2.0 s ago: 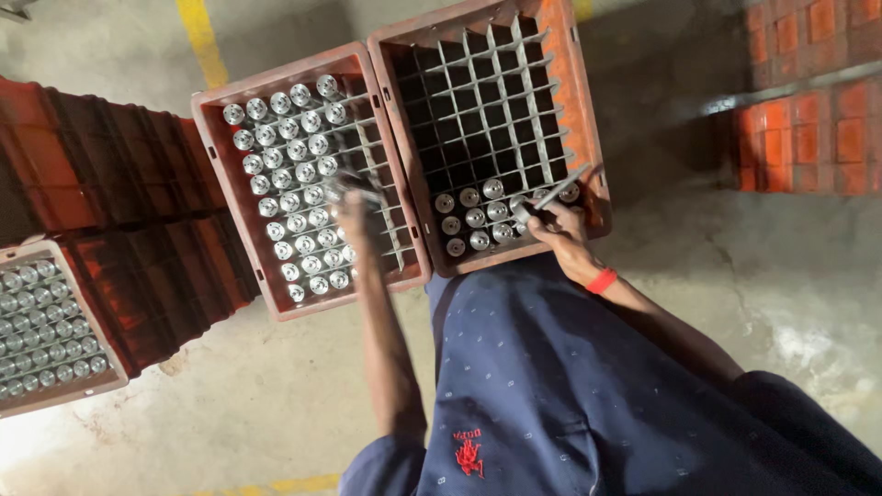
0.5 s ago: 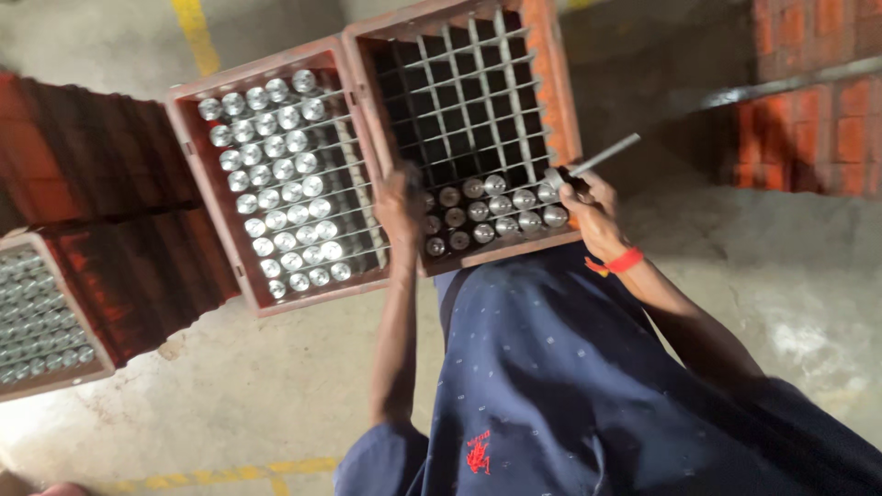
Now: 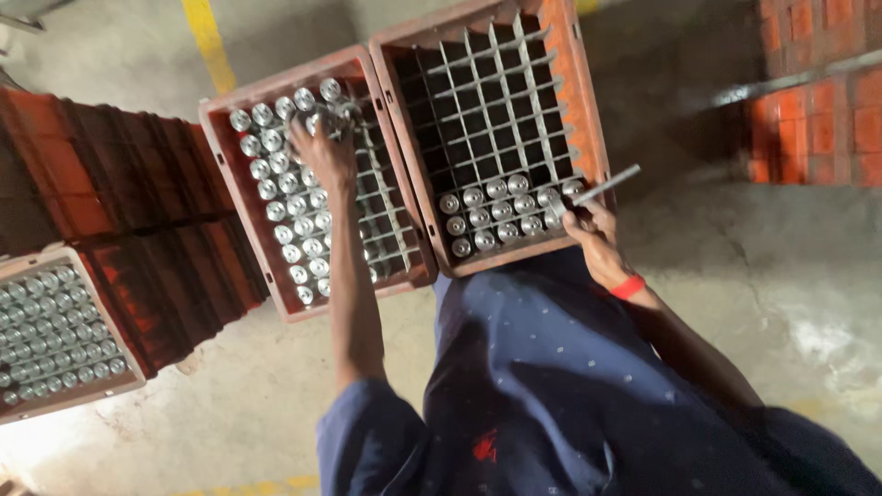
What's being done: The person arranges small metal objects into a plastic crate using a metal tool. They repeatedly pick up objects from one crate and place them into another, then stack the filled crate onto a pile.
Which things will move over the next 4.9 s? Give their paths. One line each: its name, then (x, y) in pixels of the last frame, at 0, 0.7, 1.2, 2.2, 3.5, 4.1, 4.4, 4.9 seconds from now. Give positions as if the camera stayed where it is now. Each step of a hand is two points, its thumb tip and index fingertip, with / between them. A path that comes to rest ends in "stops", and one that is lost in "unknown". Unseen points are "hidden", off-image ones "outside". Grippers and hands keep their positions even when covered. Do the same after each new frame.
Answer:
metal pin tool with long handle: (590, 193) (527, 194) (604, 136) (600, 207) (584, 158) (612, 174) (564, 178) (523, 195)
small metal cylinder: (325, 124) (499, 229) (529, 187) (541, 174) stops
small metal cylinder: (331, 90) (331, 90) (331, 90) (317, 96) (539, 207) (569, 166) stops
small metal cylinder: (357, 254) (357, 254) (357, 254) (357, 254) (357, 254) (357, 254) (358, 257) (406, 229)
left hand: (351, 115)/(328, 102) (502, 240)/(493, 213) (523, 206)/(514, 174) (333, 86)/(293, 72) (548, 221)/(526, 199) (423, 246)/(408, 231) (373, 245)/(346, 236) (435, 221)/(425, 229)
right hand: (563, 218)/(561, 199) (513, 228)/(508, 203) (576, 161)/(574, 147) (573, 228)/(572, 210) (564, 185)/(560, 167) (586, 196)/(584, 180) (542, 207)/(538, 192) (510, 228)/(502, 209)

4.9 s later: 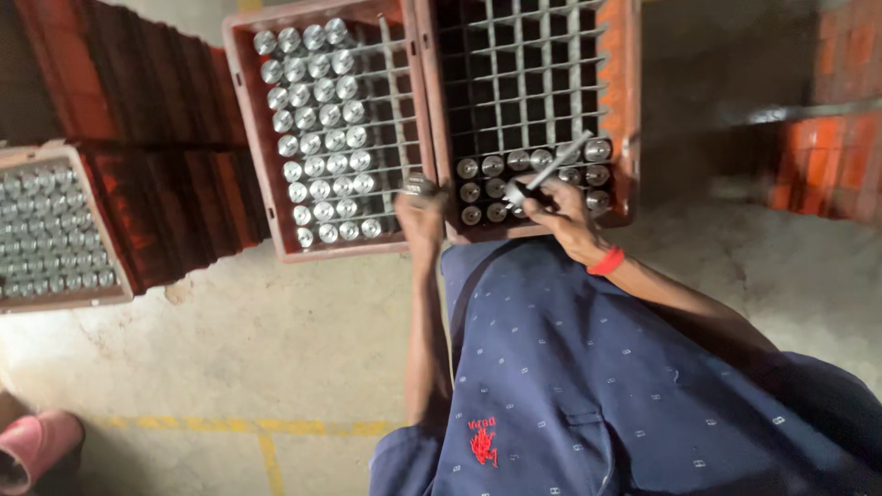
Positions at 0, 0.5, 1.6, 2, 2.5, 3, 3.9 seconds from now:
metal pin tool with long handle: (543, 174) (545, 184) (581, 175) (555, 175) (578, 174) (639, 138) (574, 170)
small metal cylinder: (419, 187) (519, 219) (466, 143) stops
small metal cylinder: (371, 227) (371, 227) (358, 233) (431, 188) (547, 214) (488, 139) (490, 140)
left hand: (448, 187)/(437, 193) (537, 234)/(528, 212) (381, 233)/(357, 227) (453, 190)/(446, 184) (554, 231)/(543, 205) (478, 166)/(486, 137) (415, 181)/(399, 194)
right hand: (523, 206)/(519, 185) (536, 220)/(526, 195) (555, 201)/(553, 183) (534, 206)/(530, 188) (563, 213)/(554, 188) (610, 163)/(608, 151) (548, 200)/(545, 179)

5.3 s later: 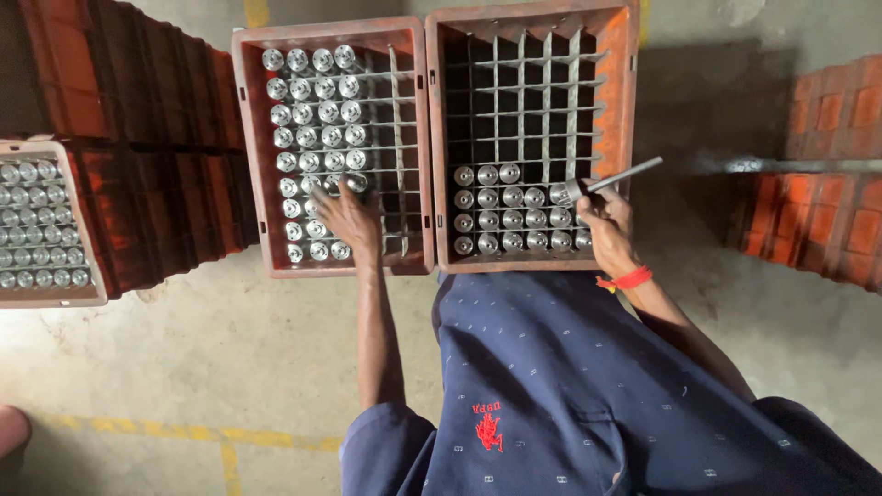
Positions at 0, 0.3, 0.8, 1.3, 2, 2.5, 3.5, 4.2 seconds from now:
metal pin tool with long handle: (602, 182) (591, 185) (538, 174) (575, 169) (603, 187) (562, 188) (642, 157) (609, 191)
small metal cylinder: (356, 183) (350, 196) (486, 219) (512, 210) (535, 173) stops
small metal cylinder: (356, 160) (356, 160) (356, 160) (356, 160) (355, 159) (384, 180) (556, 174) (558, 172)
left hand: (356, 181)/(338, 164) (368, 192)/(344, 180) (487, 231)/(481, 211) (522, 229)/(502, 203) (369, 159)/(343, 140) (411, 181)/(396, 173) (531, 196)/(561, 167) (370, 141)/(338, 129)
right hand: (577, 202)/(579, 185) (560, 212)/(560, 193) (512, 211)/(513, 187) (548, 192)/(545, 177) (579, 204)/(579, 190) (538, 217)/(533, 199) (606, 171)/(607, 159) (577, 211)/(580, 194)

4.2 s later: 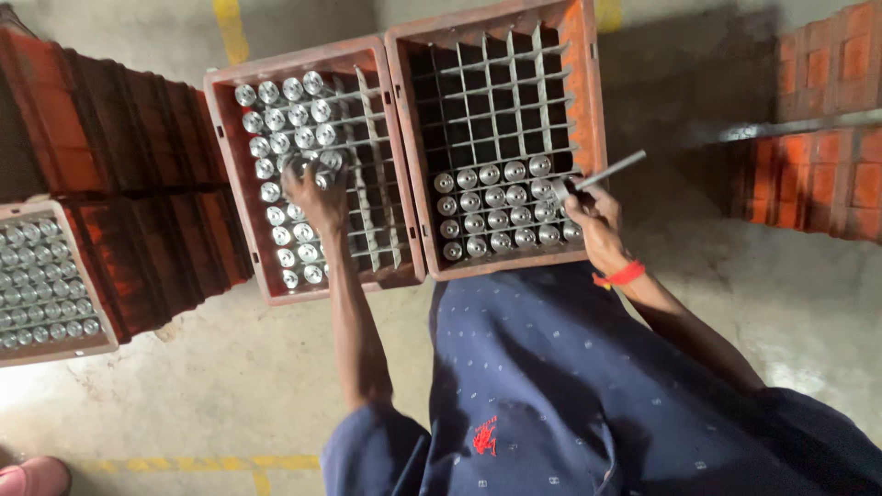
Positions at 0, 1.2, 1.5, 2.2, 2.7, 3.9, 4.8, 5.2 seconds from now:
metal pin tool with long handle: (594, 178) (650, 133) (641, 155) (590, 192) (528, 176) (576, 182) (518, 183) (540, 177)
small metal cylinder: (328, 165) (560, 162) stops
small metal cylinder: (325, 134) (325, 134) (325, 134) (314, 167) (484, 220) (439, 159) stops
small metal cylinder: (321, 110) (321, 110) (321, 110) (321, 110) (321, 110) (319, 111) (481, 225) (484, 219)
left hand: (352, 160)/(318, 152) (540, 190)/(553, 156) (506, 188)/(516, 170) (330, 162)/(294, 158) (494, 229)/(477, 214) (340, 105)/(301, 88) (489, 235)/(481, 214) (504, 230)/(485, 208)
right hand: (566, 201)/(567, 184) (614, 145)/(616, 130) (604, 169)/(600, 160) (562, 212)/(559, 200) (502, 210)/(501, 190) (551, 204)/(548, 188) (498, 218)/(496, 195) (520, 201)/(517, 183)

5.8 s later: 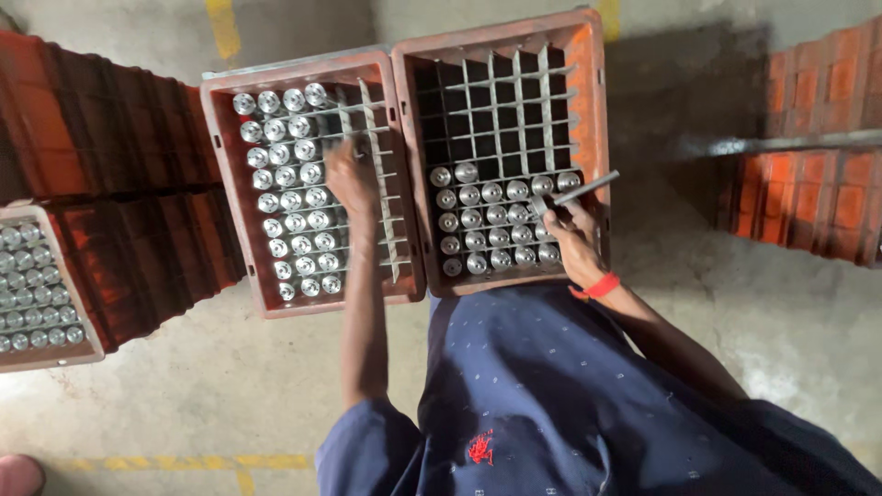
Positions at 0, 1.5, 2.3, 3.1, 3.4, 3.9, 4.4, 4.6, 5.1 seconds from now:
metal pin tool with long handle: (571, 194) (541, 198) (601, 159) (570, 202) (526, 206) (552, 210) (552, 212) (606, 175) (616, 187)
small metal cylinder: (316, 94) (500, 240) (486, 169) stops
small metal cylinder: (328, 262) (328, 262) (328, 262) (321, 272) (400, 234) (497, 252) (512, 245) (513, 185) (515, 166)
left hand: (361, 139)/(357, 129) (510, 255)/(503, 231) (471, 198)/(487, 163) (328, 273)/(304, 268) (429, 225)/(416, 234) (507, 262)/(497, 239) (519, 267)/(512, 237) (506, 207)/(501, 170) (396, 254)/(384, 224)
right hand: (545, 214)/(543, 198) (519, 232)/(516, 206) (566, 179)/(565, 171) (549, 230)/(546, 209) (506, 242)/(500, 220) (528, 241)/(525, 217) (533, 247)/(528, 225) (574, 195)/(577, 180) (584, 205)/(582, 192)

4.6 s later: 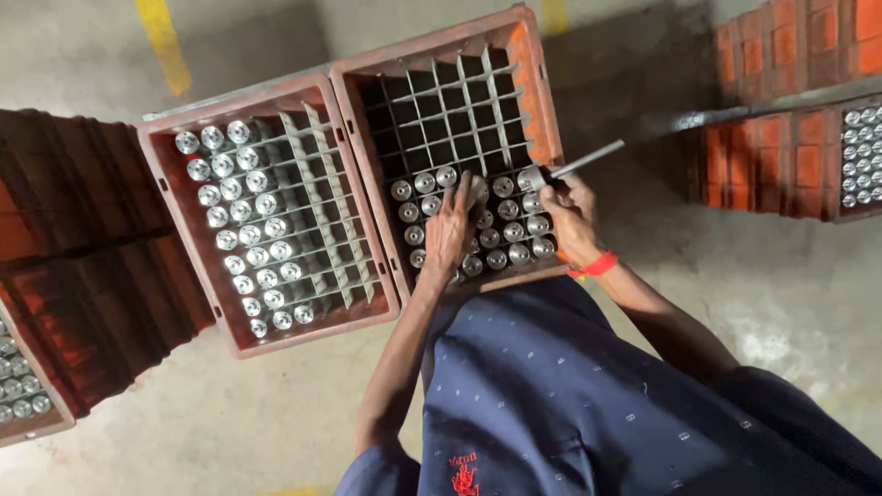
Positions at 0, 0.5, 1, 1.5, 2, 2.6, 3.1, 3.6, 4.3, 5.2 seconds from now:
metal pin tool with long handle: (568, 167) (579, 177) (560, 207) (487, 221) (536, 206) (616, 175) (548, 195) (511, 215) (520, 214) (576, 214)
small metal cylinder: (474, 189) (472, 170) stops
small metal cylinder: (303, 314) (303, 314) (299, 324) (431, 276) (497, 255) (497, 162) stops
small metal cylinder: (289, 271) (289, 271) (289, 271) (289, 271) (289, 271) (289, 271) (295, 265) (318, 255) (487, 254) (527, 149)
left hand: (475, 210)/(464, 174) (371, 272)/(354, 244) (324, 318)/(302, 320) (454, 270)/(438, 257) (520, 267)/(498, 248) (445, 215)/(440, 195) (317, 253)/(284, 246) (350, 247)/(341, 246) (504, 273)/(493, 255) (316, 250)/(285, 238)
right hand: (539, 190)/(540, 175) (551, 198)/(548, 186) (539, 233)/(534, 214) (475, 265)/(468, 238) (523, 239)/(516, 218) (591, 197)/(597, 185) (534, 177)/(512, 188) (480, 209)/(477, 217) (482, 219)/(476, 218) (556, 194)/(543, 213)

